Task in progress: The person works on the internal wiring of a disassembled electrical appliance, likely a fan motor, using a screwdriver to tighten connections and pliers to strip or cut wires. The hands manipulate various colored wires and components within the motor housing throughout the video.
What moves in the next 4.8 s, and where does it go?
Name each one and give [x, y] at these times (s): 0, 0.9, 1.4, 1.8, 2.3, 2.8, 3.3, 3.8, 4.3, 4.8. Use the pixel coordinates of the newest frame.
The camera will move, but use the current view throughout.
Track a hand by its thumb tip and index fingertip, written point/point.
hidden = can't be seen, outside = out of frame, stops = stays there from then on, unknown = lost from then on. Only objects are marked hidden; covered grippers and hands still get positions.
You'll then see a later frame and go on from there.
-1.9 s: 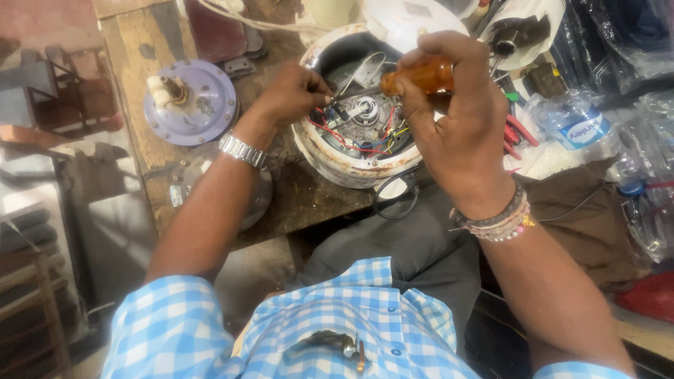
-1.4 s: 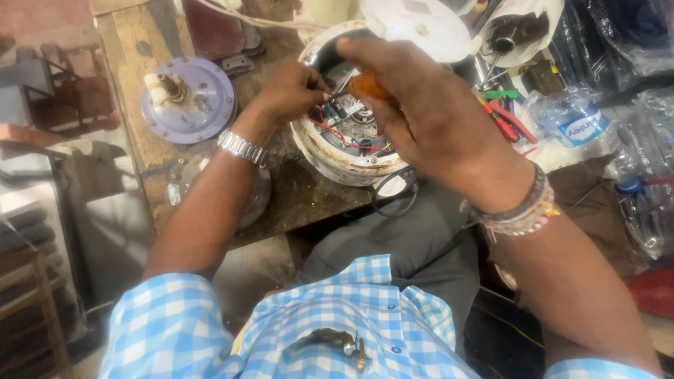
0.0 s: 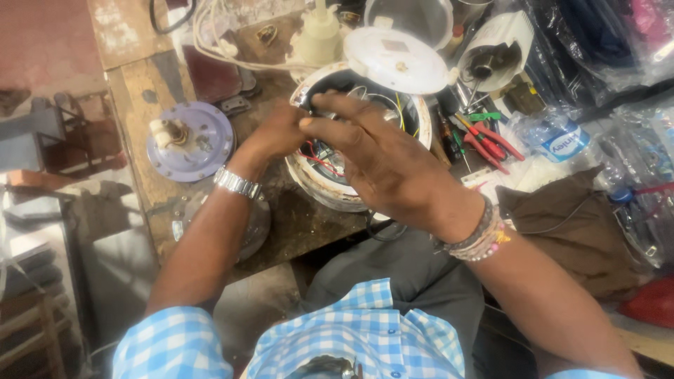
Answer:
orange-handled screwdriver: hidden [332, 147] [332, 146] [332, 146] [332, 130] [333, 132] hidden hidden hidden hidden
right hand: [339, 156]/[307, 126] [331, 157]/[300, 136] [337, 144]/[313, 114] [331, 159]/[308, 117] [331, 152]/[310, 105] [337, 142]/[310, 110] [324, 152]/[298, 106] [327, 156]/[288, 135] [330, 145]/[304, 123] [344, 143]/[314, 117]

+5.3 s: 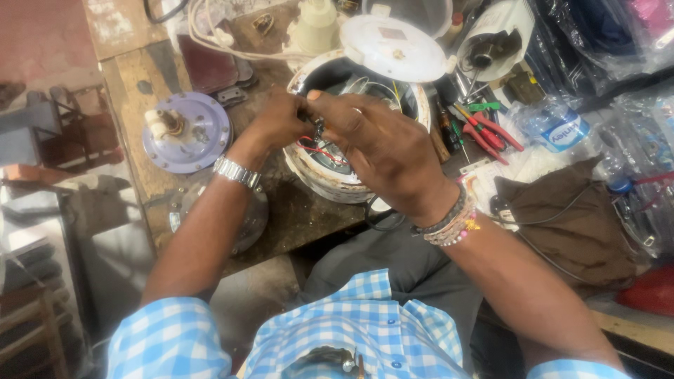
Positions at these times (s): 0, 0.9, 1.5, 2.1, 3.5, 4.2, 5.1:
orange-handled screwdriver: hidden [588, 155] [529, 153] stops
left hand: [313, 129]/[314, 121] [316, 126]/[317, 113] [319, 102]/[315, 116] [316, 90]/[317, 112] [315, 86]/[317, 108] [312, 93]/[314, 114] [310, 90]/[311, 113]
right hand: [327, 135]/[312, 94] [600, 163]/[656, 158] [550, 161]/[546, 149] [460, 124]/[458, 126] [468, 135]/[466, 130] [471, 138]/[472, 137] [462, 137]/[466, 135]

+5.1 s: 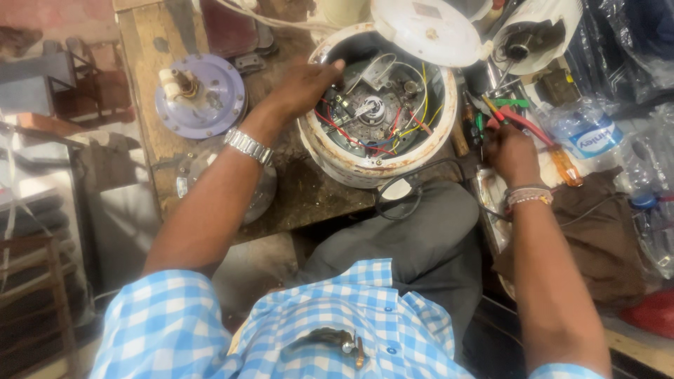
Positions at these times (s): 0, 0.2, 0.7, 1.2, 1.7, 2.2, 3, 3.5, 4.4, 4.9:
left hand: [341, 65]/[337, 90] [342, 66]/[337, 88] [353, 99]/[346, 90] [341, 114]/[351, 96] [332, 110]/[357, 100] [346, 108]/[361, 99] [347, 109]/[361, 100] [348, 108]/[361, 96] [344, 109]/[358, 101] [340, 108]/[356, 102]
right hand: [490, 135]/[494, 133] [509, 88]/[513, 74] [375, 92]/[384, 79] [371, 98]/[383, 83] [381, 99]/[386, 85] [384, 98]/[392, 85] [382, 100]/[389, 91] [388, 103]/[387, 94] [369, 122]/[370, 113] [365, 124]/[371, 117]

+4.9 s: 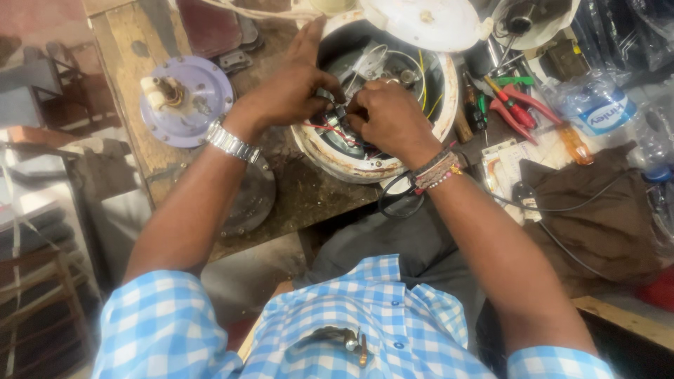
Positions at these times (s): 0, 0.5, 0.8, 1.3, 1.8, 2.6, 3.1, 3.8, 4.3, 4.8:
left hand: [325, 108]/[341, 99] [324, 104]/[336, 94] [326, 105]/[332, 97] [324, 96]/[334, 93] [324, 95]/[334, 91] [326, 96]/[326, 94] [324, 94]/[327, 94] [330, 97]/[330, 96] [334, 100]/[335, 95] [332, 103]/[337, 93]

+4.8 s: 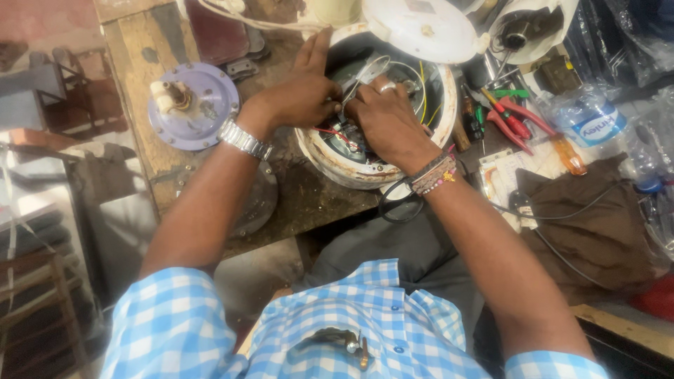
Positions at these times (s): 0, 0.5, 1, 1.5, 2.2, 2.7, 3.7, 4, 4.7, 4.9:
small green-handled screwdriver: [480, 119] [480, 119] [480, 119] hidden hidden [379, 97] stops
right hand: [357, 117]/[351, 115] [354, 119]/[357, 116] [486, 132]/[486, 123] [505, 127]/[509, 118] [518, 93]/[526, 70] [390, 106]/[375, 96] [392, 101]/[377, 80] [389, 98]/[377, 91] [390, 101]/[373, 82] [390, 100]/[378, 87]

